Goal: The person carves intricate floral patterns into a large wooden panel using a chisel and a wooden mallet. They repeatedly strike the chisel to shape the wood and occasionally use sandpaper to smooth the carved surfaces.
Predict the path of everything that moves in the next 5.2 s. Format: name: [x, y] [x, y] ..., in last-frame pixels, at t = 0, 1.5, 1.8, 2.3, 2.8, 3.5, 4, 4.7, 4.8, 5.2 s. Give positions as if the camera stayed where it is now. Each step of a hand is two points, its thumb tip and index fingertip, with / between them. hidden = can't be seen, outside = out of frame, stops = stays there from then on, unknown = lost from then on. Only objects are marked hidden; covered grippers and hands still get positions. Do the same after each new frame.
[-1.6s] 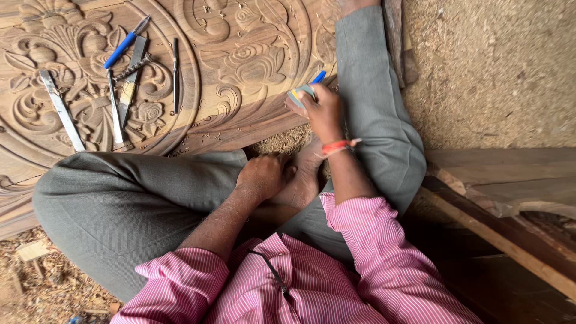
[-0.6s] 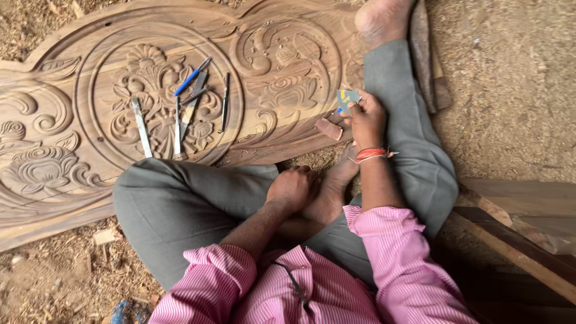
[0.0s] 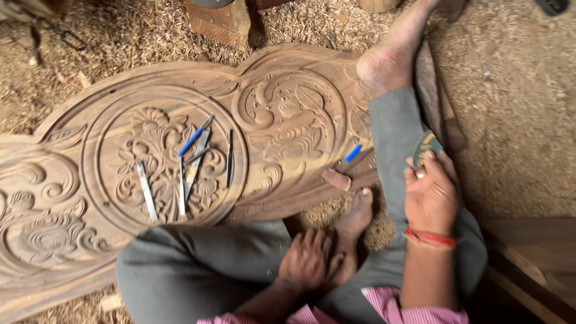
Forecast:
green abrasive disc fragment: [427, 149] [262, 193] [223, 179] [150, 153] stops
thin dark metal chisel: [229, 158] [229, 158] [229, 158] [224, 135] [223, 142] [255, 126] [298, 110] stops
long dark wooden mallet: [428, 95] [428, 95] [428, 95] [426, 76] [435, 84] [410, 111] [333, 111] [296, 113] [309, 110] [326, 105]
left hand: [340, 256]/[329, 229] [254, 196]/[249, 194] [169, 177]/[164, 177] [221, 159]/[207, 159] [210, 167]/[203, 174] [258, 141]/[254, 121] [289, 124]/[286, 114] [288, 120]/[284, 113] stops
right hand: [431, 158]/[433, 154] [322, 209]/[317, 197] [421, 128]/[430, 120] [432, 116]/[439, 111] [433, 116]/[457, 118] [374, 149]/[385, 133] [351, 142]/[362, 134] [343, 127]/[349, 90] [342, 119]/[351, 84] [348, 115]/[362, 78]

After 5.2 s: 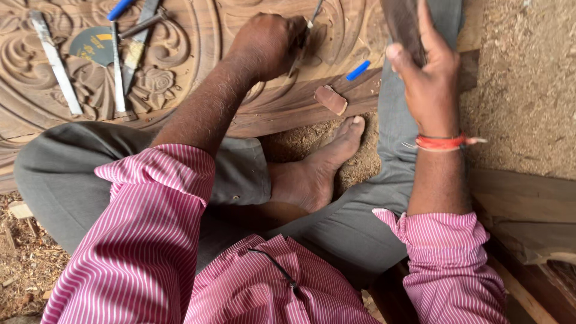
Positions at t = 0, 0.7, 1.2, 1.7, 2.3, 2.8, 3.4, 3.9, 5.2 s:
thin dark metal chisel: [305, 38] [302, 40] [304, 42] [306, 39] [303, 40] [304, 46] [306, 52] [304, 54] [303, 60]
long dark wooden mallet: [405, 25] [379, 27] [406, 25] [362, 23] [409, 24] [389, 25] [390, 37] [350, 36] [389, 56]
left hand: [294, 46]/[291, 38] [292, 49]/[293, 39] [293, 50]/[292, 42] [297, 47]/[298, 40] [296, 50]/[293, 43] [295, 53]/[291, 50] [298, 58]/[296, 55] [297, 63]/[301, 55] [292, 69]/[297, 63]
right hand: [389, 53]/[420, 4] [376, 54]/[399, 4] [389, 47]/outside [377, 63]/[396, 7] [394, 48]/outside [371, 67]/[385, 20] [380, 71]/[406, 21] [368, 82]/[388, 33] [379, 98]/[410, 59]

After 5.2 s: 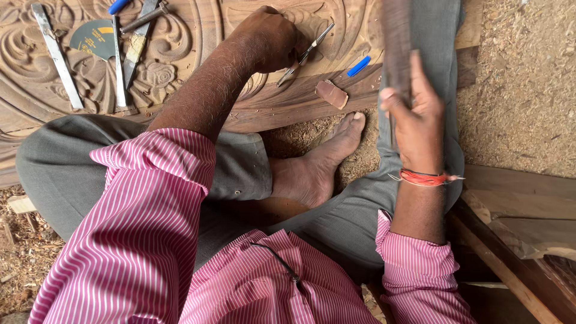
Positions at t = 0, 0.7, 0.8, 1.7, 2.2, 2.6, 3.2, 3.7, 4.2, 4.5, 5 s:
thin dark metal chisel: [306, 54] [304, 57] [302, 57] [296, 65] [298, 66] [299, 64] [296, 65] [293, 67] [288, 70] [288, 75] [279, 70]
long dark wooden mallet: [397, 50] [366, 41] [403, 45] [392, 48] [346, 52] [347, 50] [385, 47] [374, 47] [347, 58] [355, 57] [400, 60]
left hand: [295, 62]/[300, 57] [294, 64]/[297, 59] [291, 63]/[295, 62] [286, 73]/[290, 68] [288, 72]/[291, 65] [288, 72]/[294, 67] [285, 74]/[291, 68] [284, 73]/[288, 69] [278, 78]/[284, 71] [277, 81]/[296, 70] [285, 95]/[275, 85]
right hand: [382, 94]/[413, 54] [366, 93]/[391, 46] [379, 86]/[409, 45] [370, 87]/[404, 44] [359, 103]/[383, 60] [358, 101]/[383, 58] [370, 91]/[398, 54] [356, 99]/[386, 59] [343, 118]/[367, 84] [350, 118]/[368, 84] [381, 95]/[393, 70]

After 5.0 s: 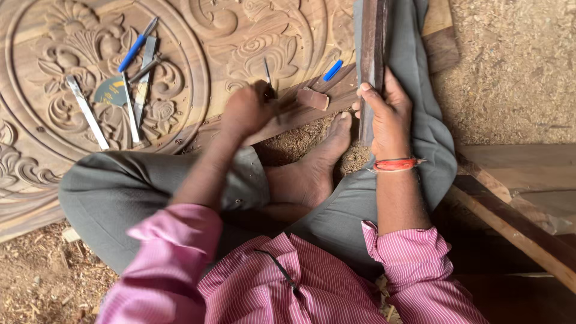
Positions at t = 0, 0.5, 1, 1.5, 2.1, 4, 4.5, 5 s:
thin dark metal chisel: [268, 81] [258, 53] [284, 39] [287, 40] [287, 41] [293, 43] [295, 46] [296, 54]
long dark wooden mallet: [373, 50] [383, 53] [382, 59] [363, 56] [345, 37] [363, 40] [361, 44] [381, 48]
left hand: [277, 103]/[268, 95] [271, 58]/[269, 53] [282, 53]/[275, 50] [285, 53]/[275, 46] [281, 52]/[277, 43] [290, 55]/[285, 40] [295, 53]/[286, 45] [295, 57]/[289, 54]
right hand: [361, 87]/[371, 60] [372, 82]/[371, 73] [360, 86]/[371, 75] [349, 84]/[366, 65] [341, 56]/[358, 10] [361, 49]/[373, 34] [360, 60]/[367, 32] [365, 56]/[376, 31]

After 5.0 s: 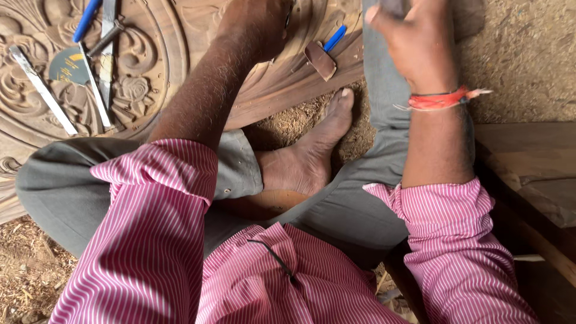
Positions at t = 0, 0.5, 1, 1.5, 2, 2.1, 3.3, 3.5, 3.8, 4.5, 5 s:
thin dark metal chisel: [287, 20] [293, 19] [285, 24] [287, 17] [290, 22] [291, 22] [298, 24] [298, 27] [301, 24] [301, 29] [287, 26]
long dark wooden mallet: [389, 7] [383, 10] [406, 33] [390, 28] [378, 27] [356, 28] [355, 33] [381, 32] [354, 32] [376, 31] [407, 40]
left hand: [286, 23]/[278, 19] [278, 33]/[278, 28] [281, 28]/[279, 14] [270, 34]/[275, 13] [271, 36]/[281, 16] [273, 35]/[281, 14] [276, 39]/[287, 25] [276, 38]/[288, 28] [280, 39]/[288, 29] [275, 42]/[283, 38] [288, 36]/[286, 27]
right hand: [368, 18]/outside [359, 35]/outside [389, 40]/outside [370, 36]/outside [357, 35]/[371, 7] [358, 39]/[372, 12] [354, 51]/[378, 0] [364, 49]/[383, 5] [353, 61]/[379, 5] [355, 58]/[384, 4] [395, 26]/[403, 12]

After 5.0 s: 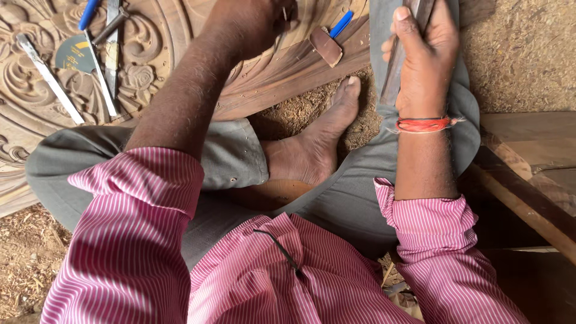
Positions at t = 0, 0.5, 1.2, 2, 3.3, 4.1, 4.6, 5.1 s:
thin dark metal chisel: [285, 14] [294, 22] [296, 31] [293, 34] [289, 44] [293, 45] [289, 45] [290, 52]
long dark wooden mallet: [409, 27] [390, 32] [374, 47] [359, 47] [376, 49] [367, 49] [380, 44] [381, 46]
left hand: [287, 25]/[285, 16] [281, 30]/[289, 18] [288, 29]/[296, 19] [287, 34]/[292, 27] [288, 50]/[293, 38] [287, 56]/[295, 40] [285, 56]/[292, 45] [281, 62]/[297, 46]
right hand: [397, 12]/outside [367, 31]/outside [356, 60]/[389, 14] [348, 59]/[375, 11] [362, 55]/[390, 15] [352, 80]/[387, 16] [352, 75]/[402, 16] [342, 84]/[394, 23]

